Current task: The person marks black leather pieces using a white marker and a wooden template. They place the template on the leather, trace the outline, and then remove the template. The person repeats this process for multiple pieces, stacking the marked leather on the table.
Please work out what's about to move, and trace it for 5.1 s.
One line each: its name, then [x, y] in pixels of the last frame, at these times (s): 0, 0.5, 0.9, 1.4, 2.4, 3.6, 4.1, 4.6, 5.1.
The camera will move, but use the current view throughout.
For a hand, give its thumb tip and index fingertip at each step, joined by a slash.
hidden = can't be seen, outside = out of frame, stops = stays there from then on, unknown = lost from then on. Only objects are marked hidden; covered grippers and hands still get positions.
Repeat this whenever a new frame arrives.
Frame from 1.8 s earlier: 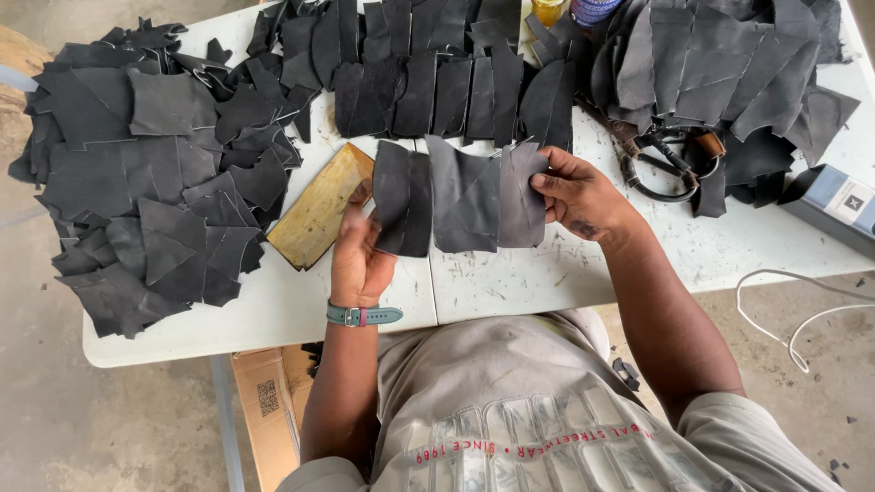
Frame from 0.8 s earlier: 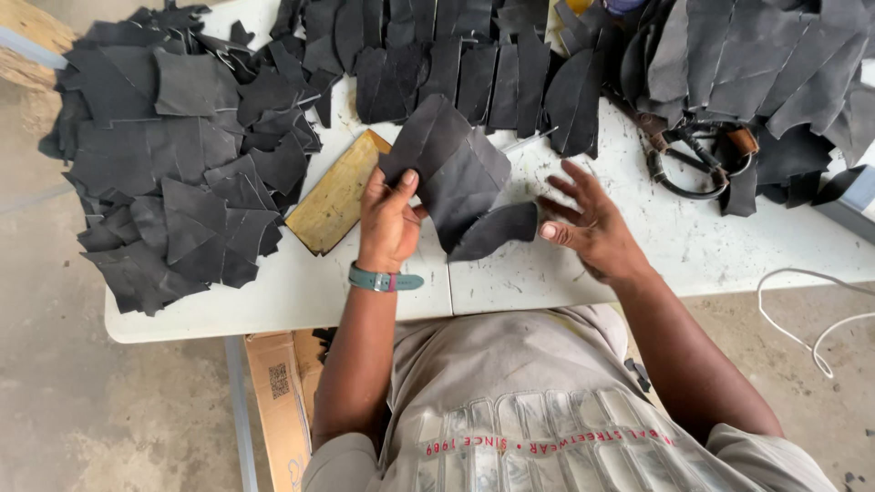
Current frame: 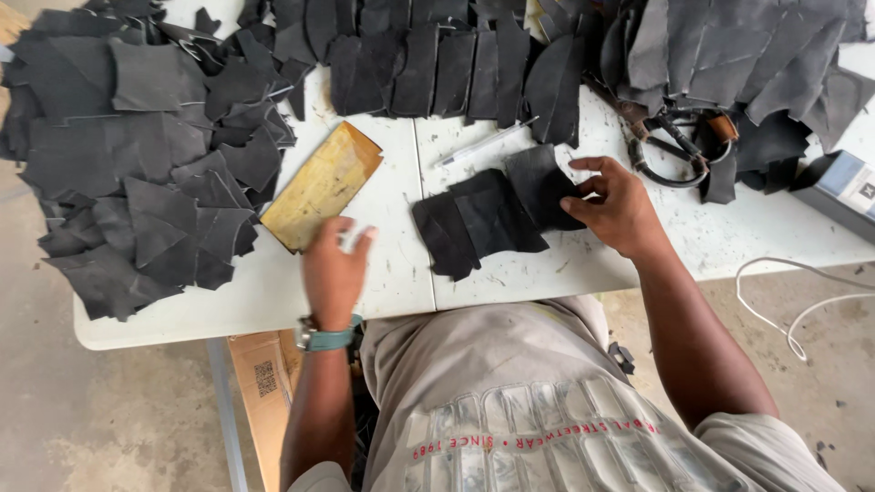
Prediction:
black leather patchwork panel: [476, 223] [477, 214] [472, 219] [474, 219] [467, 237] [464, 243] [461, 243] [456, 240] [456, 234]
black leather scrap: [543, 186] [542, 188] [540, 201] [570, 235] [600, 193] stops
yellow wooden template: [321, 186] [321, 186] [321, 186] [321, 186] [325, 193] [471, 237] [513, 243] [513, 242] [520, 202]
left hand: [382, 234]/[366, 226] [510, 252]/[516, 215] [500, 258]/[515, 225] [494, 262]/[515, 234] [307, 224]/[260, 212] [361, 211]/[430, 208] [364, 214]/[431, 210] [421, 237]/[429, 218] [414, 237]/[424, 223]
right hand: [564, 207]/[574, 166] [551, 212]/[552, 178] [550, 222]/[556, 181] [550, 226]/[570, 165] [463, 234]/[464, 192] [455, 207]/[456, 196] [452, 207]/[453, 196] [448, 203]/[449, 173] [513, 221]/[539, 147]

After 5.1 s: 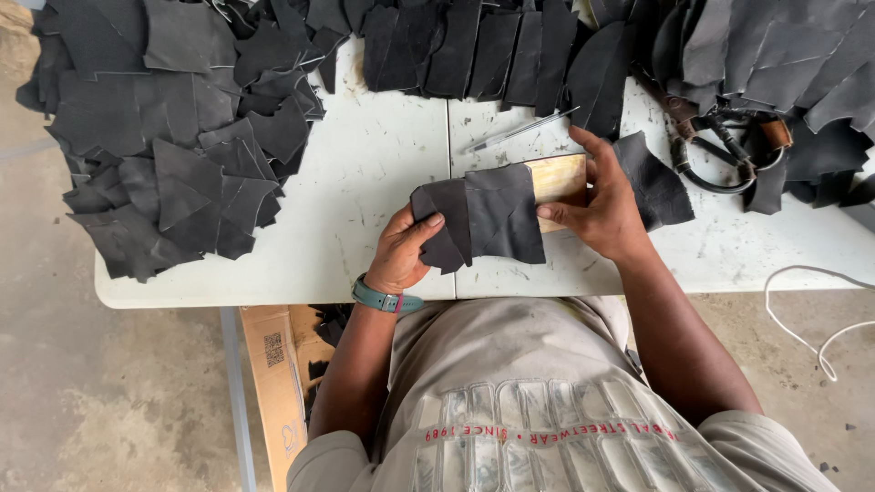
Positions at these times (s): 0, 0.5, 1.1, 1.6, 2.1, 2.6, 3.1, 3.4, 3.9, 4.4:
black leather patchwork panel: [480, 217] [484, 215] [484, 216] [487, 215] [483, 216] [479, 212] [461, 226] [459, 225] [462, 220] [462, 216]
black leather scrap: [652, 183] [652, 183] [652, 183] [652, 183] [652, 183] [652, 183] [622, 171] [620, 169] [642, 177] [615, 169]
yellow wooden template: [554, 189] [556, 189] [553, 190] [557, 190] [558, 188] [556, 186] [531, 207] [529, 206] [540, 189] [540, 189]
left hand: [437, 218]/[447, 203] [439, 218]/[451, 203] [441, 219]/[451, 206] [446, 224]/[455, 208] [437, 221]/[446, 209] [438, 215]/[442, 185] [430, 207]/[433, 186] [429, 206]/[429, 191] [451, 214]/[442, 176] [502, 240]/[492, 190]
right hand: [542, 208]/[577, 133] [541, 202]/[568, 145] [536, 207]/[563, 145] [538, 205]/[566, 144] [542, 211]/[567, 136] [530, 206]/[560, 143] [625, 177]/[652, 142] [603, 196]/[630, 148] [490, 254]/[485, 221] [619, 186]/[645, 147]

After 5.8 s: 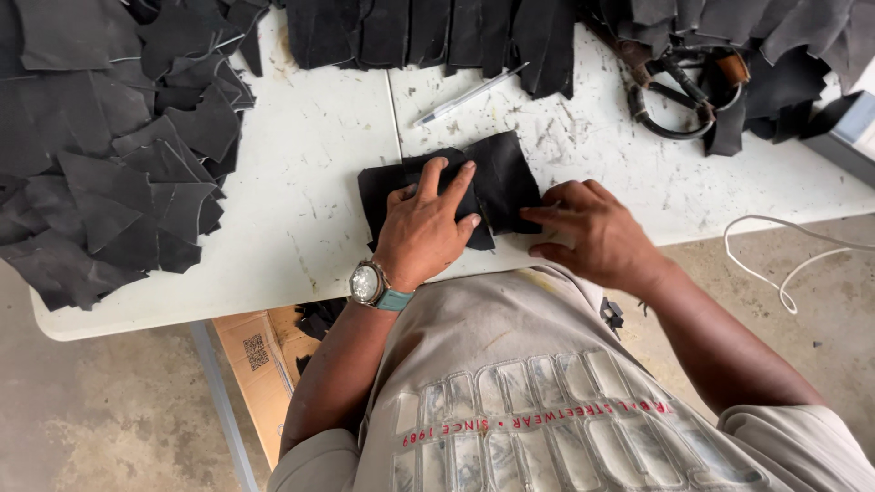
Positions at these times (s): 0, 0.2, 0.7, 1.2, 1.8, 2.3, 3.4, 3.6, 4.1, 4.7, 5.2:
black leather patchwork panel: [421, 200] [423, 202] [422, 199] [421, 197] [438, 223] [432, 229] [428, 233] [437, 225] stops
black leather scrap: [503, 180] [503, 183] [505, 178] [503, 176] [521, 208] [511, 219] [513, 213] [515, 200] [506, 195] [508, 193] [501, 199]
yellow wooden template: hidden hidden hidden hidden [476, 170] [479, 170] [467, 153] [474, 148] [459, 154] stops
left hand: [476, 223]/[468, 165] [476, 224]/[470, 167] [491, 217]/[468, 163] [489, 214]/[467, 160] [456, 181]/[449, 165] [469, 201]/[462, 170] [468, 209]/[462, 187] [467, 201]/[466, 167] [456, 190]/[465, 136] [458, 187]/[458, 130] [452, 179]/[457, 131]
right hand: [533, 251]/[524, 209] [531, 249]/[520, 218] [525, 267]/[509, 225] [523, 264]/[509, 218] [504, 181]/[502, 146] [498, 194]/[489, 158] [523, 178]/[479, 158] [490, 199]/[478, 157] [482, 183]/[478, 158] [479, 184]/[480, 164] [472, 185]/[475, 165]

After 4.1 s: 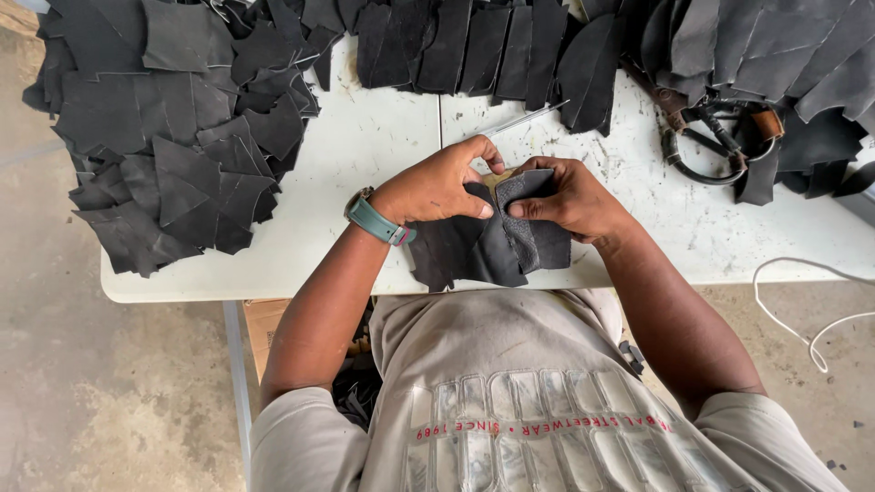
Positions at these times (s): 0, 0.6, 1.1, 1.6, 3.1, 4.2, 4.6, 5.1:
black leather patchwork panel: [461, 243] [462, 241] [463, 244] [457, 232] [456, 212] [455, 217] [458, 222] [449, 180]
black leather scrap: [535, 224] [536, 223] [529, 227] [533, 220] [525, 216] [518, 218] [515, 222] [510, 184]
yellow wooden template: [495, 180] [500, 178] [499, 177] [499, 176] [500, 229] stops
left hand: [488, 215]/[501, 169] [490, 213]/[494, 163] [486, 205]/[494, 163] [477, 204]/[481, 179] [471, 181]/[475, 177] [475, 177]/[466, 176] [479, 179]/[473, 178] [445, 138]/[431, 124]
right hand: [513, 212]/[511, 189] [510, 213]/[513, 195] [503, 213]/[508, 196] [508, 208]/[511, 187] [496, 180]/[492, 170] [491, 178]/[491, 176] [490, 178]/[491, 180] [502, 192]/[495, 181]

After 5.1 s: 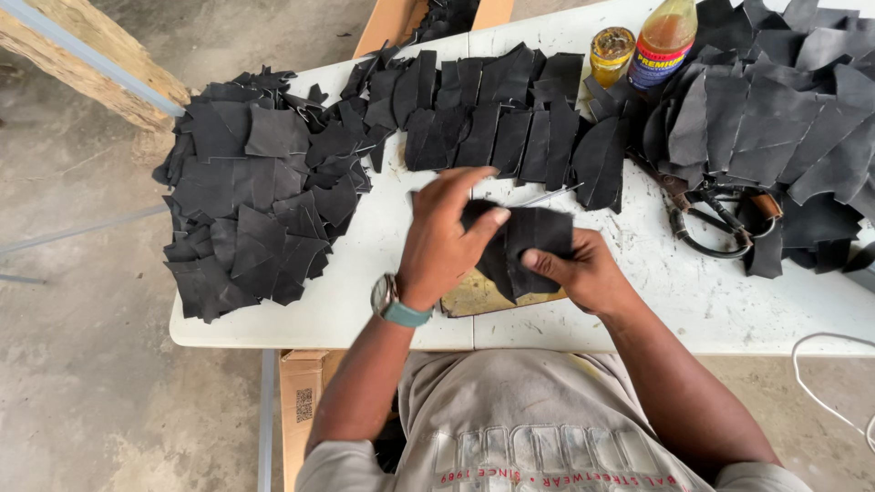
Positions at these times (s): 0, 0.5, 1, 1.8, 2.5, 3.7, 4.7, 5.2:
black leather patchwork panel: [485, 242] [470, 195] [491, 201] [473, 203] stops
black leather scrap: [539, 249] [565, 222] [568, 232] [563, 229] stops
left hand: [484, 207]/[472, 196] [473, 249]/[484, 239] [518, 229]/[522, 228] [520, 229]/[516, 210] [516, 237]/[510, 205] [517, 239]/[511, 211] [516, 251]/[510, 205] [518, 246]/[511, 223]
right hand: [531, 255]/[525, 246] [549, 221]/[545, 217] [553, 236]/[542, 241] [544, 231]/[542, 221] [546, 232]/[541, 216] [539, 246]/[539, 220] [540, 251]/[542, 240] [537, 248]/[540, 228]

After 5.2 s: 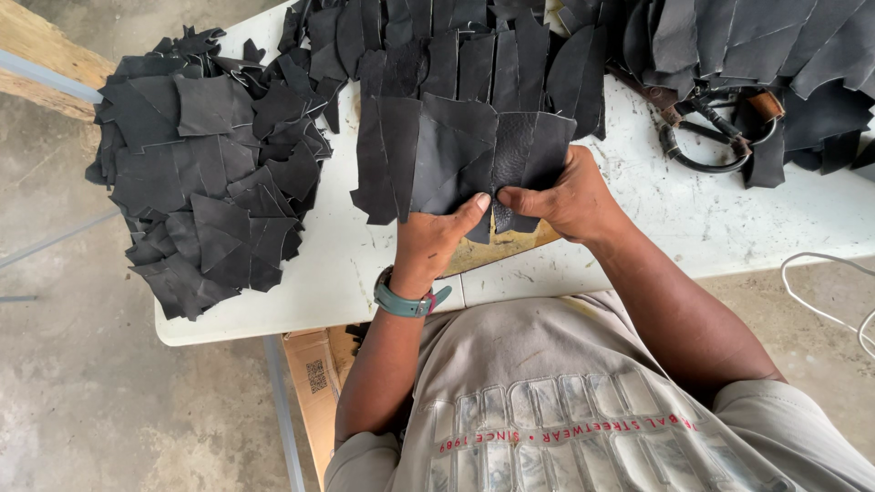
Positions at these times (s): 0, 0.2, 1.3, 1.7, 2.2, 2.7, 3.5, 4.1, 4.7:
black leather patchwork panel: [425, 157] [422, 153] [427, 154] [424, 156] [423, 153] [425, 159] [423, 164] [429, 164] [457, 195]
black leather scrap: [530, 165] [527, 164] [528, 148] [525, 151] [526, 155] [525, 152] [527, 153] [521, 156] [527, 191]
left hand: [482, 198]/[472, 173] [484, 187]/[471, 180] [487, 205]/[472, 234] [487, 208]/[482, 199] [482, 219]/[468, 173] [488, 221]/[483, 215] [494, 221]/[479, 221] [487, 194]/[481, 181] [494, 222]/[489, 194]
right hand: [504, 197]/[504, 173] [500, 192]/[501, 178] [506, 208]/[504, 199] [503, 205]/[504, 195] [518, 222]/[507, 186] [511, 220]/[511, 207] [513, 213]/[510, 214] [506, 201]/[507, 207] [532, 217]/[526, 211]

